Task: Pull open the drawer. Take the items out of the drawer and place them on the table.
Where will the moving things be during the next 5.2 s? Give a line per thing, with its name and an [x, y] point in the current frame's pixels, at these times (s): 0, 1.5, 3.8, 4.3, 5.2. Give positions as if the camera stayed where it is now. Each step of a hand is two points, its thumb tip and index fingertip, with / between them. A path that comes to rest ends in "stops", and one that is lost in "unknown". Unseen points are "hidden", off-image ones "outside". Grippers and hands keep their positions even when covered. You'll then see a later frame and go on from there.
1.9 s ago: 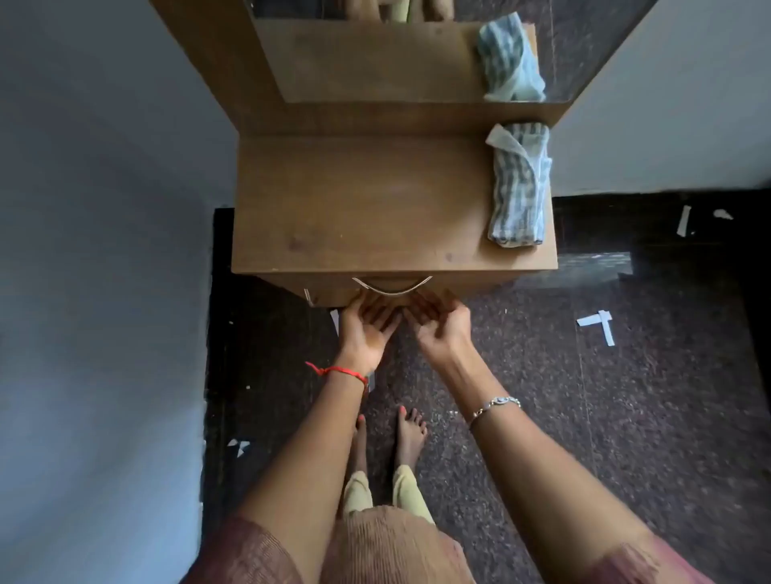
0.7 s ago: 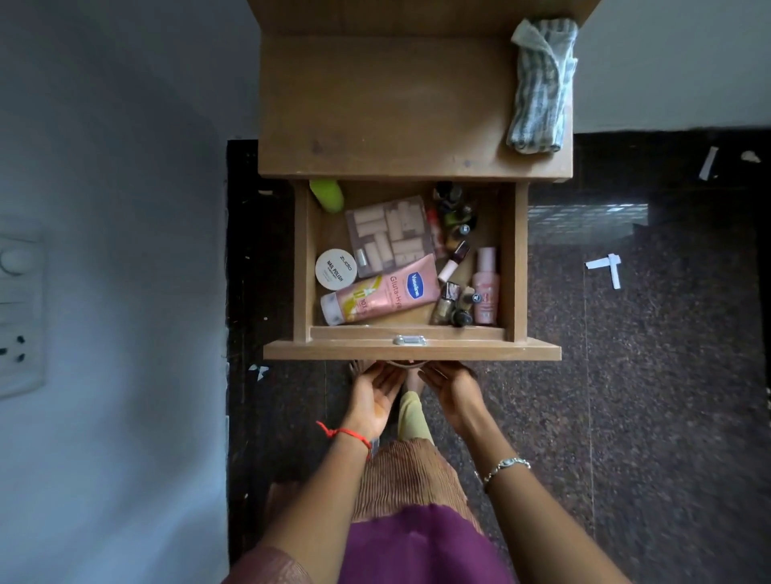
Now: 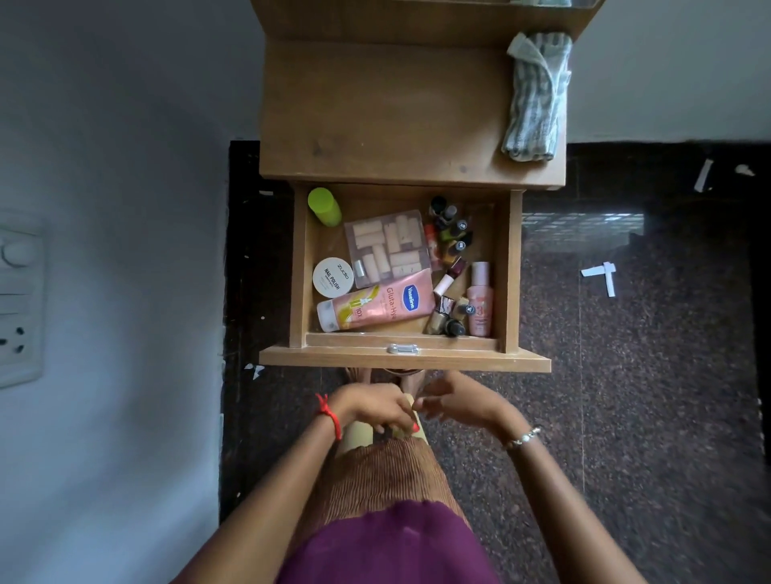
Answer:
pink Vaseline lotion tube: [377, 302] [353, 169] [332, 52] stops
clear plastic box of small tubes: [387, 247] [387, 247] [391, 240] [325, 137] [302, 123]
left hand: [415, 426]/[414, 428] [327, 181]/[314, 133] [360, 237]/[362, 216] [286, 134]/[285, 129] [287, 230]/[287, 207]
right hand: [422, 403]/[421, 412] [399, 159]/[381, 148] [399, 258]/[414, 262] [350, 134]/[354, 153] [340, 231]/[337, 211]

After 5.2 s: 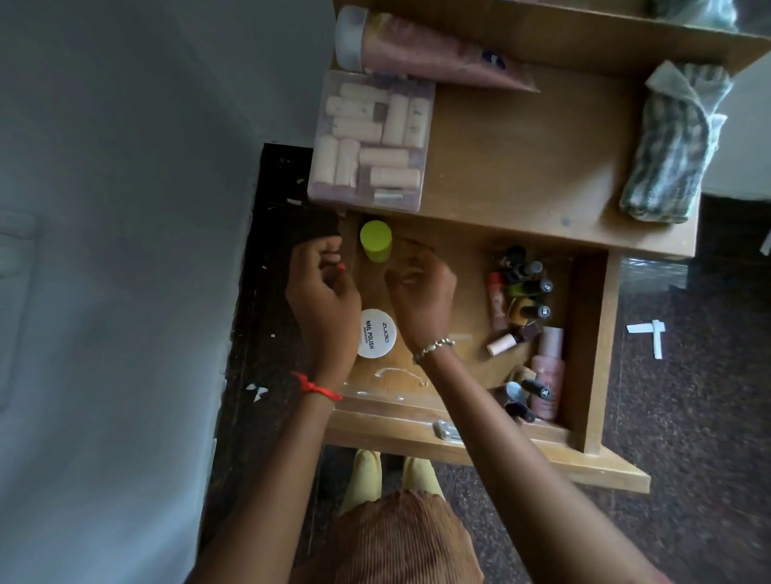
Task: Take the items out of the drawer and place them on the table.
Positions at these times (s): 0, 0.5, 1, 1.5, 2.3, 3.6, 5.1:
lime green cylindrical bottle: [376, 241] [421, 251] [477, 96] stops
round white nail polish remover jar: [375, 334] [375, 334] [375, 334] [418, 294] [500, 217] [492, 176] [492, 176]
pink lip balm with red base: [496, 301] [496, 301] [496, 301] [496, 301] [496, 301] [500, 295] [520, 109]
left hand: [331, 269]/[336, 241] [374, 265]/[382, 240] [396, 304]/[400, 284] [378, 337]/[389, 302] [457, 242]/[458, 236] [506, 297]/[492, 298] [441, 284]/[450, 287]
right hand: [394, 274]/[392, 250] [402, 266]/[424, 245] [449, 120]/[473, 101] [506, 233]/[501, 226] [499, 232]/[502, 229] [471, 362]/[471, 371] [509, 113]/[515, 112]

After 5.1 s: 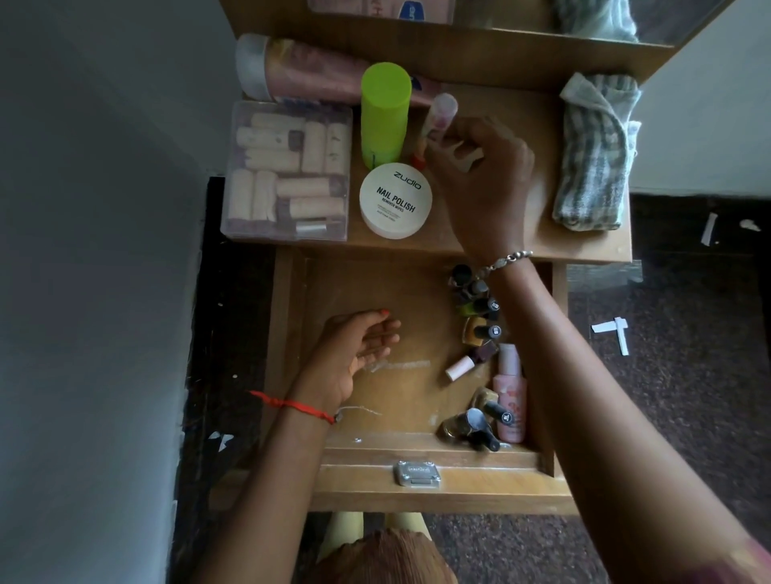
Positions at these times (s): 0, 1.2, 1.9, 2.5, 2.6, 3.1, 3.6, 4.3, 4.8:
clear nail polish with wide black cap: [460, 277] [460, 277] [456, 281] [464, 194] [464, 194] [463, 197] [465, 173] [476, 172] [476, 172]
dark blue nail polish with grey cap: [473, 289] [473, 289] [501, 282] [493, 200] [490, 197] [488, 200] [495, 157] stops
left hand: [389, 312]/[398, 315] [436, 300]/[432, 269] [453, 292]/[448, 264] [467, 202]/[458, 178] [467, 200]/[457, 182] [462, 210]/[447, 162] [463, 183]/[444, 158] [466, 265]/[465, 254] [493, 338]/[477, 320]
right hand: [428, 133]/[435, 132] [519, 274]/[521, 263] [501, 279]/[509, 259] [502, 193]/[503, 159] [499, 190]/[500, 156] [495, 213]/[486, 176] [505, 176]/[496, 133] [536, 226]/[534, 197] [491, 302]/[491, 285]

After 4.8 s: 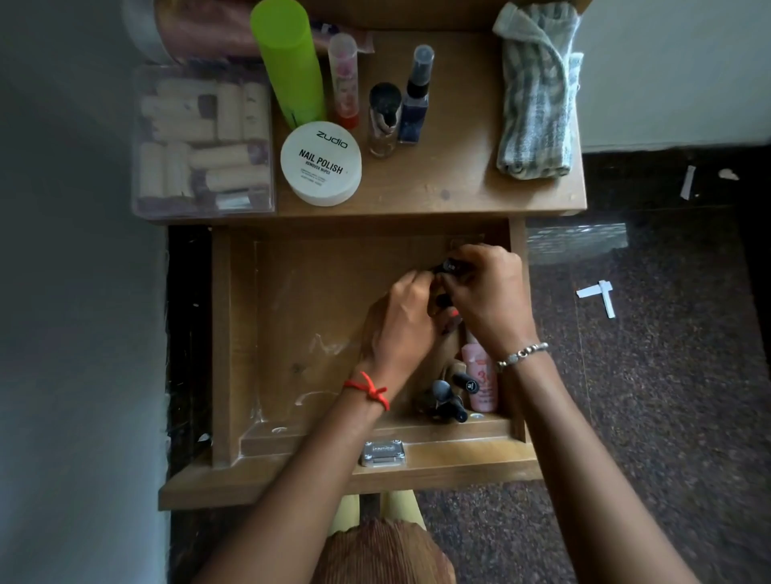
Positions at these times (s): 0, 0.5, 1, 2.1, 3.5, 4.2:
orange nail polish with black cap: [442, 302] [413, 245] [388, 167] [389, 155] stops
green nail polish with black cap: [448, 269] [474, 200] [433, 141] [438, 137] stops
maroon nail polish with pale pink cap: [437, 332] [437, 332] [437, 332] [437, 332] [450, 168] [449, 170]
left hand: [454, 306]/[436, 289] [424, 248]/[425, 228] [389, 177]/[381, 128] [389, 184]/[358, 162] [406, 278]/[405, 264] [414, 300]/[428, 280]
right hand: [447, 268]/[447, 250] [488, 186]/[499, 154] [440, 129]/[445, 95] [472, 166]/[482, 142] [435, 186]/[451, 157] [459, 270]/[469, 264]

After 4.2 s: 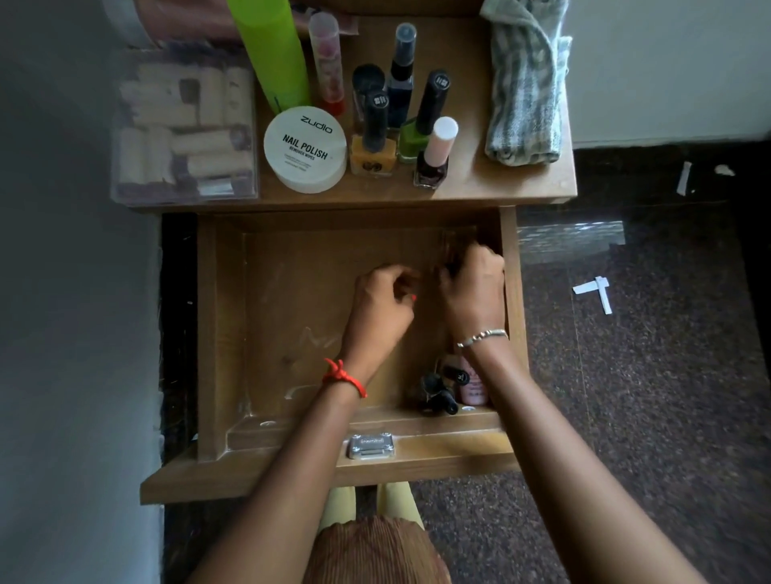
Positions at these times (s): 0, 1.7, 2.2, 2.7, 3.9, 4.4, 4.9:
brown lip gloss tube with black cap: [451, 250] hidden [365, 39] [365, 39] [365, 39] hidden hidden
pink bottle with translucent cap: [471, 383] [471, 383] [471, 383] [475, 388] outside outside outside
bronze nail polish with wide glossy cap: [429, 387] [429, 387] [429, 387] [421, 372] outside outside outside

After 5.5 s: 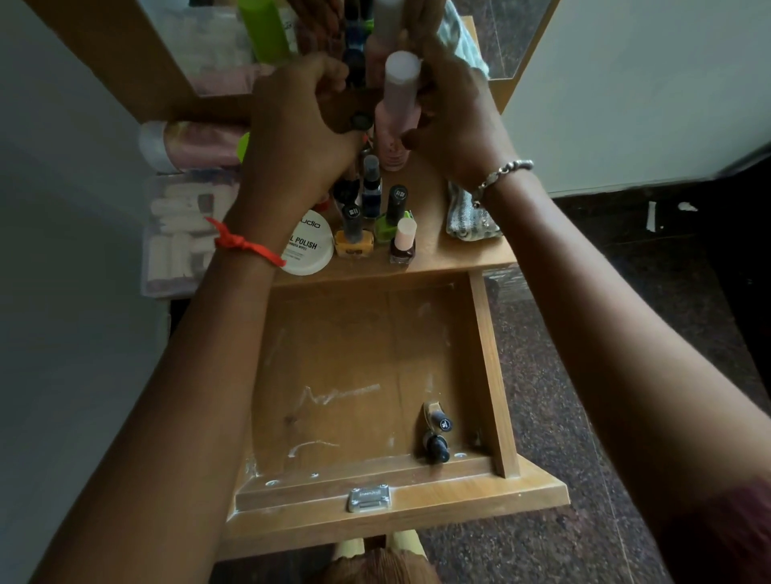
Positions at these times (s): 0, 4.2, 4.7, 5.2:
black nail polish bottle: [436, 449] hidden [425, 171] [425, 171]
folded grey checked cloth: [470, 205] hidden hidden [490, 205]

